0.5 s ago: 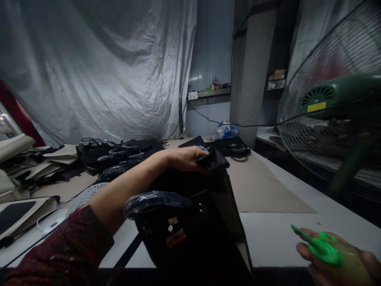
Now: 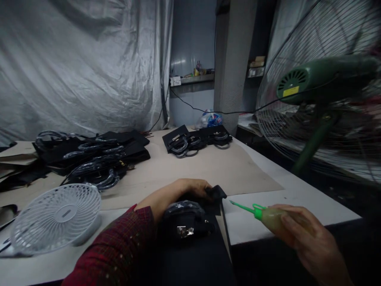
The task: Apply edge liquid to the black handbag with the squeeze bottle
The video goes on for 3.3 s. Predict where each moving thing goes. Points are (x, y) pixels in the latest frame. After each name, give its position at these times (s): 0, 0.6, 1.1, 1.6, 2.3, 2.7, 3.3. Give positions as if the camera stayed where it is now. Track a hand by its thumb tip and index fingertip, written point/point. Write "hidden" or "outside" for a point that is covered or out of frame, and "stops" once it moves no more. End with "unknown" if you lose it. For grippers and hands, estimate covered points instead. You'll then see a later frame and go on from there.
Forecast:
black handbag with plastic-wrapped handles: (193, 238) (191, 242) (190, 244) (190, 244) (190, 244) (189, 245) hidden

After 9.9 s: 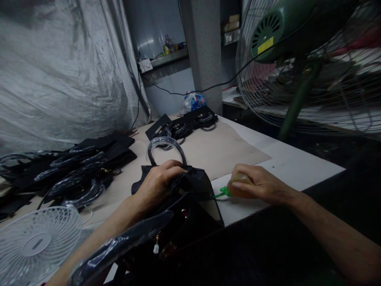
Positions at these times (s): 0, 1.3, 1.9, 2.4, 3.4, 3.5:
black handbag with plastic-wrapped handles: (176, 216) (176, 223) (176, 223) (176, 225) stops
squeeze bottle with green nozzle: (241, 187) (242, 187) (244, 193) (244, 194) (247, 198) (252, 205)
left hand: (180, 182)/(188, 178) (185, 190)/(191, 183) (186, 190)/(191, 183) stops
right hand: (231, 183)/(238, 183) (234, 184)/(236, 184) (238, 188)/(238, 189) (239, 190)/(239, 191) (246, 195)/(245, 198) (246, 198)/(246, 203)

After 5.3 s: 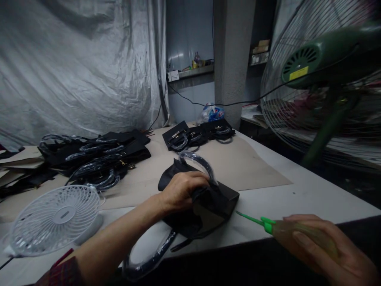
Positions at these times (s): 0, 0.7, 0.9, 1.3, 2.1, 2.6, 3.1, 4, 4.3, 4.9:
black handbag with plastic-wrapped handles: (198, 205) (194, 211) (194, 210) (195, 214) (196, 216) stops
squeeze bottle with green nozzle: hidden (268, 226) (271, 222) (275, 232) (268, 229) (271, 234) (274, 235) (271, 254) (270, 255) (272, 237)
left hand: (199, 193)/(210, 192) (198, 196)/(206, 196) (197, 196)/(207, 197) (199, 198)/(208, 199) (199, 202)/(209, 204) (199, 203)/(209, 204) (199, 205)/(209, 207) (202, 209)/(211, 212) stops

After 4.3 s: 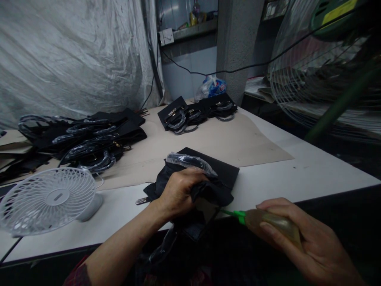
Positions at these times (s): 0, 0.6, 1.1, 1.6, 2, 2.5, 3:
squeeze bottle with green nozzle: (270, 226) (272, 209) (273, 206) (274, 227) (275, 233) (268, 235) (277, 247)
right hand: (267, 217)/(261, 210) (268, 204)/(266, 200) (270, 201)/(268, 196) (269, 220)/(265, 214) (270, 227)/(265, 219) (268, 237)/(263, 227) (267, 238)/(263, 226)

